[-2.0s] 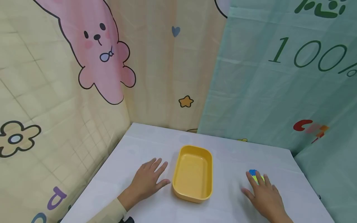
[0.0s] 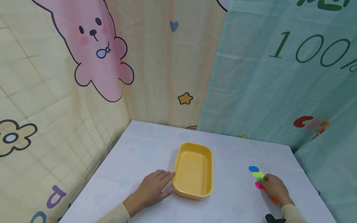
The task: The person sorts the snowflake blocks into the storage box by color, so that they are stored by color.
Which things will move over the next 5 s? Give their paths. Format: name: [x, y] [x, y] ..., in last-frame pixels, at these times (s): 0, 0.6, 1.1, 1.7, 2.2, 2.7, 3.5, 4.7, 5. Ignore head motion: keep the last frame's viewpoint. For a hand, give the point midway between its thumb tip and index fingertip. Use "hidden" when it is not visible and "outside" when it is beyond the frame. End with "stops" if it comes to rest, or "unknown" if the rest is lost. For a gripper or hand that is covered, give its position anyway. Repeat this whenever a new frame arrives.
green snowflake block: [261, 179] [257, 172] [248, 166] [234, 161] [217, 152] [201, 150] [186, 152] [183, 155] [183, 156]
right hand: [262, 184] [256, 175] [246, 167] [235, 160] [219, 151] [203, 148] [187, 151] [186, 154] [186, 155]

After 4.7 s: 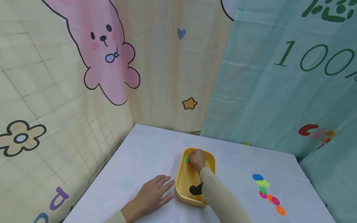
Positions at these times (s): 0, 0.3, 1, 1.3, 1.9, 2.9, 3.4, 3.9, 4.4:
right hand: [190, 159] [190, 160] [193, 155] [206, 154] [246, 164] [272, 186] [268, 189] [261, 190] [260, 190]

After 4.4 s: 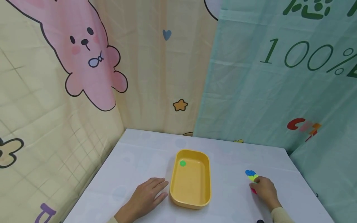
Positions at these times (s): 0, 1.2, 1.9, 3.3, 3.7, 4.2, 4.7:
green snowflake block: hidden [237, 173] [225, 164] [198, 156] [194, 157] [191, 160] [190, 163]
left hand: [167, 190] [165, 192] [164, 192] [166, 194] [162, 193] [155, 190] [150, 189]
right hand: [253, 186] [237, 169] [225, 160] [199, 153] [195, 155] [192, 159] [191, 162]

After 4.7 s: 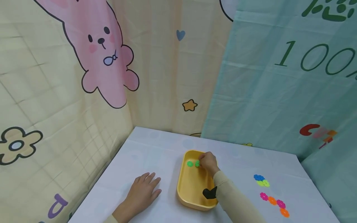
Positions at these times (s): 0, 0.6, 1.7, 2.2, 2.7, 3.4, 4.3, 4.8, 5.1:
right hand: [199, 163] [201, 163] [211, 157] [247, 168] [273, 180] [287, 202] unknown

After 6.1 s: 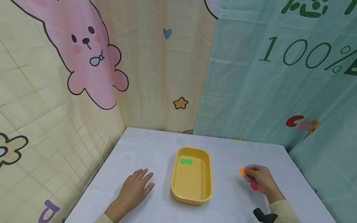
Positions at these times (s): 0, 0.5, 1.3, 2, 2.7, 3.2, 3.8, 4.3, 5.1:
orange snowflake block: [243, 172] [230, 164] [214, 158] [197, 159] [186, 165] [184, 165] stops
right hand: [245, 170] [232, 163] [214, 157] [197, 158] [186, 164] unknown

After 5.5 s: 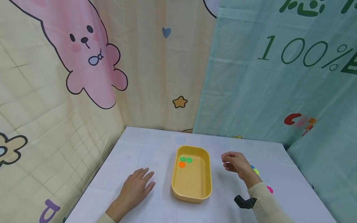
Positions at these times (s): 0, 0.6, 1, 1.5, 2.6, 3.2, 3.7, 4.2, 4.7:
orange snowflake block: [261, 187] [261, 187] [261, 187] [261, 187] [261, 185] [262, 186] [245, 174] [235, 161] [227, 153]
right hand: [221, 157] [239, 165] [256, 169] [259, 179] [259, 188] [260, 189] [246, 172] [236, 159] [227, 151]

